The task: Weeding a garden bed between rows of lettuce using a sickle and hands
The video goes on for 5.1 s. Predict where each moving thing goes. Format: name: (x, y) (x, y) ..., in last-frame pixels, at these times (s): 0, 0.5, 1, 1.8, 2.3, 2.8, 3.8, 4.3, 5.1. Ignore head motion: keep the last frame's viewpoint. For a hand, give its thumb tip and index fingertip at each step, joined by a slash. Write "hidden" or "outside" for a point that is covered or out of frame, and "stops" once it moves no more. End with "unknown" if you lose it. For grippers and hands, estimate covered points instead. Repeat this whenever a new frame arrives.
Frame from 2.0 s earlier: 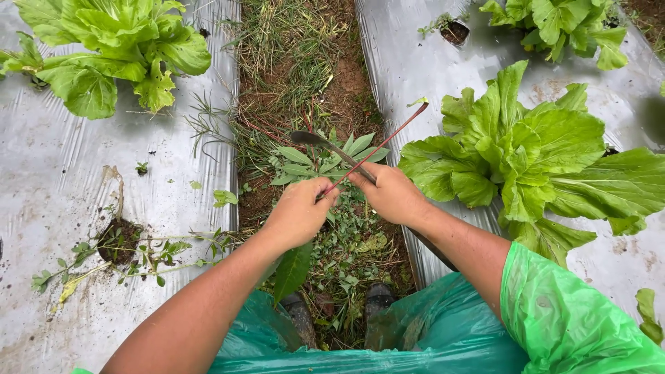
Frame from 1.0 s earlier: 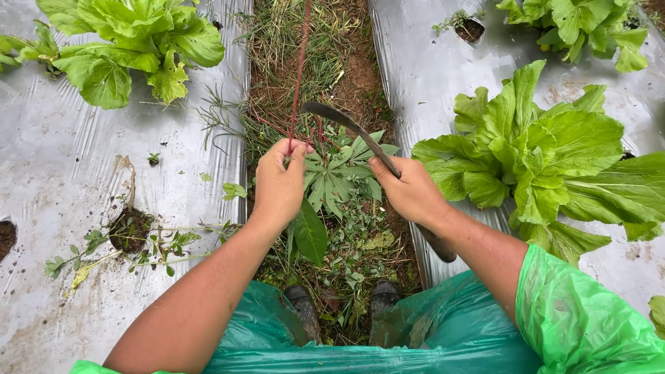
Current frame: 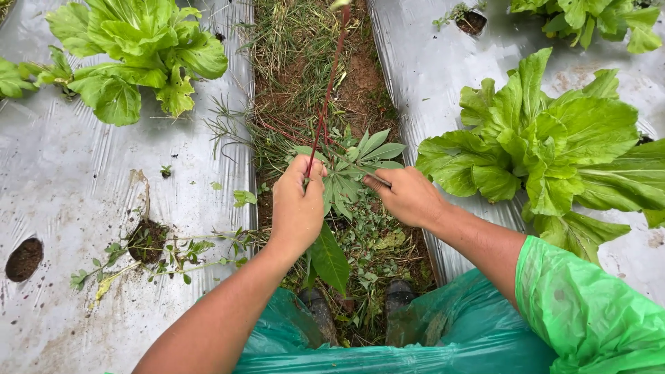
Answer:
curved sickle with wooden handle: (376, 179) (385, 171) (399, 162) (375, 182) (367, 186) (387, 170) (398, 166) (392, 168) (401, 159)
red cassava stalk with green leaf: (312, 161) (356, 183) (352, 178) (285, 149) (294, 157) (335, 168) (355, 175) (361, 183) (351, 173)
left hand: (314, 168)/(327, 182) (357, 192)/(357, 206) (351, 188)/(357, 201) (298, 156)/(310, 165) (303, 163)/(313, 174) (337, 178)/(351, 187) (357, 185)/(363, 196) (363, 191)/(364, 200) (361, 182)/(370, 192)
right hand: (376, 178)/(378, 198) (365, 178)/(366, 196) (377, 170)/(377, 182) (370, 184)/(391, 203) (363, 185)/(380, 208) (368, 166)/(371, 184) (375, 176)/(374, 174) (371, 176)/(375, 183) (373, 169)/(377, 174)

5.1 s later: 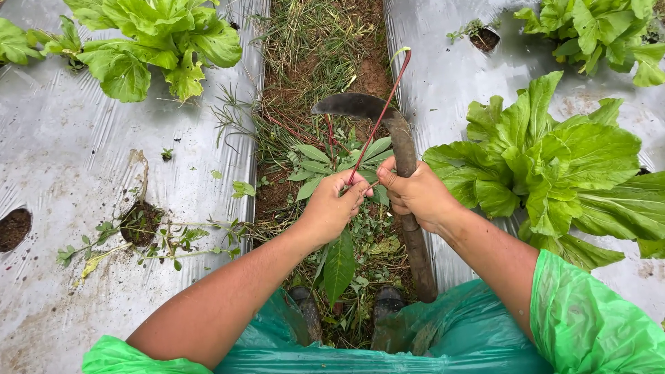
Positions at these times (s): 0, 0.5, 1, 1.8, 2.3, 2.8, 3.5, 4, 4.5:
curved sickle with wooden handle: (405, 163) (398, 174) (380, 189) (385, 179) (388, 180) (399, 174) (391, 170) (380, 186) (380, 188)
red cassava stalk with green leaf: (354, 172) (316, 158) (299, 152) (323, 159) (352, 183) (346, 174) (347, 177) (301, 151) (303, 153)
left hand: (363, 182)/(372, 193) (325, 163)/(335, 169) (309, 154)/(320, 166) (331, 167)/(341, 178) (355, 193)/(359, 200) (349, 188)/(352, 202) (347, 186)/(349, 198) (308, 158)/(314, 173) (309, 161)/(316, 177)
right hand: (377, 170)/(380, 176) (381, 164)/(397, 198) (376, 189)/(394, 212) (370, 171)/(374, 196) (362, 180)/(366, 191) (377, 183)/(376, 177) (376, 165)/(371, 189) (372, 179)/(387, 207) (369, 184)/(395, 214)

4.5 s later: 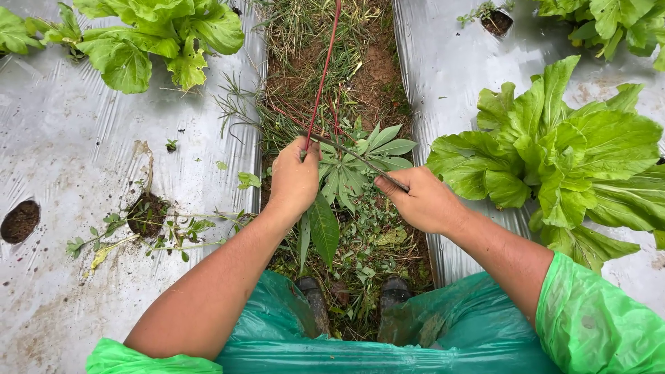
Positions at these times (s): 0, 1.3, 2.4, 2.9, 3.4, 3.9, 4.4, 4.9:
curved sickle with wooden handle: (388, 178) (362, 209) (361, 237) (390, 251) (408, 230) (450, 230) (503, 239) (447, 243)
red cassava stalk with green leaf: (308, 142) (318, 220) (308, 192) (356, 204) (350, 197) (368, 231) (376, 244) (385, 232)
left hand: (314, 150)/(322, 166) (324, 235)/(331, 257) (317, 203)/(318, 218) (355, 208)/(352, 225) (354, 205)/(348, 209) (371, 235)/(352, 253) (392, 199)/(373, 218) (406, 229)/(400, 232)
right hand: (376, 173)/(402, 204) (342, 214)/(343, 225) (352, 237)/(340, 248) (378, 249)/(367, 256) (398, 232)/(382, 236) (436, 219)/(415, 216) (473, 221)/(463, 221) (429, 230)/(411, 233)

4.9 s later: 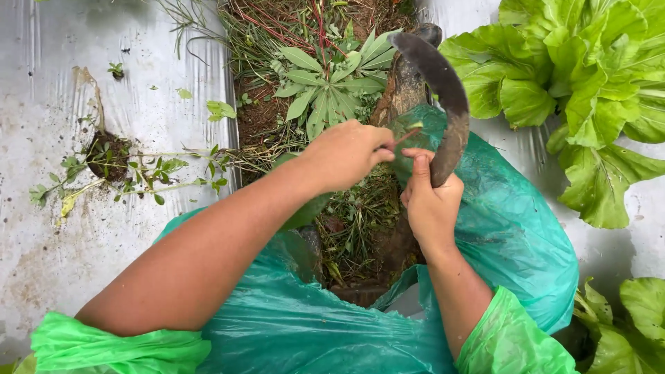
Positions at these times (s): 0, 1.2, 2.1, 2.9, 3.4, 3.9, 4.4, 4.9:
curved sickle with wooden handle: (443, 168) (386, 175) (380, 185) (398, 175) (421, 175) (423, 173) (432, 175) (418, 175)
red cassava stalk with green leaf: (369, 158) (304, 148) (284, 160) (329, 141) (329, 167) (327, 164) (359, 123) (330, 103)
left hand: (393, 154)/(387, 157) (341, 127)/(335, 152) (334, 109)/(330, 122) (365, 123)/(360, 142) (380, 170)/(368, 184) (375, 160)/(368, 170) (378, 133)/(379, 143) (320, 63)/(321, 61)
right hand: (422, 154)/(401, 158) (380, 166)/(377, 197) (379, 181)/(385, 212) (393, 169)/(385, 198) (396, 168)/(397, 168) (390, 167)/(390, 152) (393, 166)/(396, 166) (381, 173)/(379, 173)

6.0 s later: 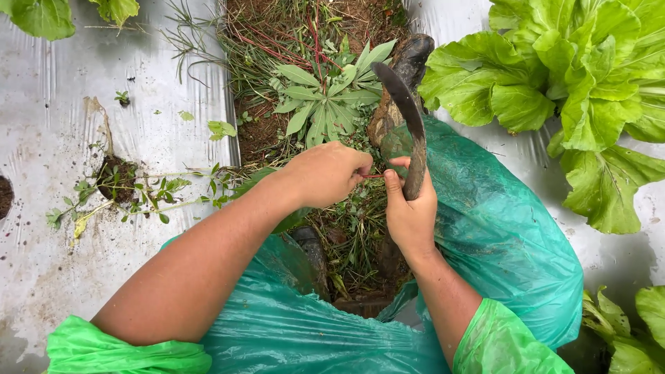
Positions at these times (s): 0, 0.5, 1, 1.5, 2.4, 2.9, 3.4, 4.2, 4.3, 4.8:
curved sickle with wooden handle: (415, 179) (404, 181) (378, 197) (387, 188) (380, 191) (381, 195) (380, 192) (378, 196) (379, 198) (389, 184)
red cassava stalk with green leaf: (322, 181) (312, 176) (282, 168) (312, 185) (295, 182) (291, 176) (289, 178) (280, 172) (278, 172) (297, 182)
left hand: (357, 171)/(358, 182) (357, 167)/(357, 178) (327, 122)/(328, 123) (349, 129)/(360, 143) (327, 114)/(334, 130) (328, 121)/(326, 131) (322, 118)/(329, 132) (320, 115)/(320, 123) (318, 113)/(319, 122) (355, 144)/(362, 153)
right hand: (394, 170)/(392, 165) (378, 176)/(382, 178) (374, 193)/(369, 201) (383, 184)/(372, 206) (377, 192)/(373, 219) (378, 193)/(376, 223) (377, 190)/(377, 221) (376, 193)/(379, 221) (374, 197)/(379, 222) (385, 175)/(381, 209)

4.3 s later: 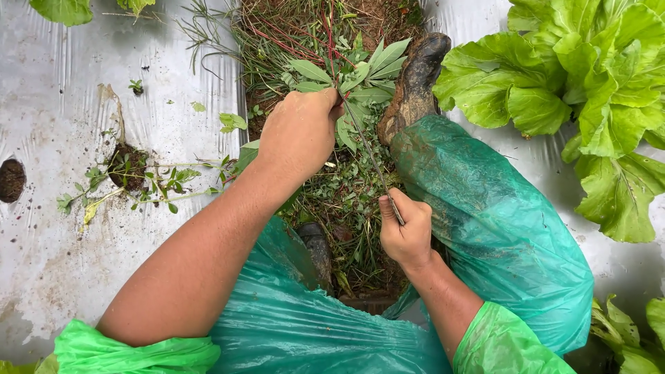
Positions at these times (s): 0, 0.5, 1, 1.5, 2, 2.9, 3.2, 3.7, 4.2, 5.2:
curved sickle with wooden handle: (390, 196) (400, 183) (414, 159) (501, 47) (443, 180) (396, 168) (389, 184) (389, 171) (392, 179) (413, 167)
red cassava stalk with green leaf: (291, 166) (310, 177) (299, 158) (286, 149) (291, 159) (293, 166) (282, 162) (286, 171) (295, 169) (313, 177)
left hand: (333, 109)/(334, 118) (370, 141)/(377, 151) (349, 136)/(345, 148) (340, 122)/(340, 135) (339, 124)/(343, 137) (332, 120)/(347, 131) (308, 109)/(320, 122) (326, 125)/(337, 149) (329, 122)/(335, 131) (356, 128)/(364, 134)
right hand: (385, 196)/(389, 221) (397, 173)/(391, 208) (393, 150)/(401, 200) (470, 32)/(485, 98) (422, 160)/(427, 213) (393, 164)/(402, 199) (382, 178)/(398, 208) (382, 166)/(394, 199) (383, 173)/(397, 200) (397, 161)/(398, 181)

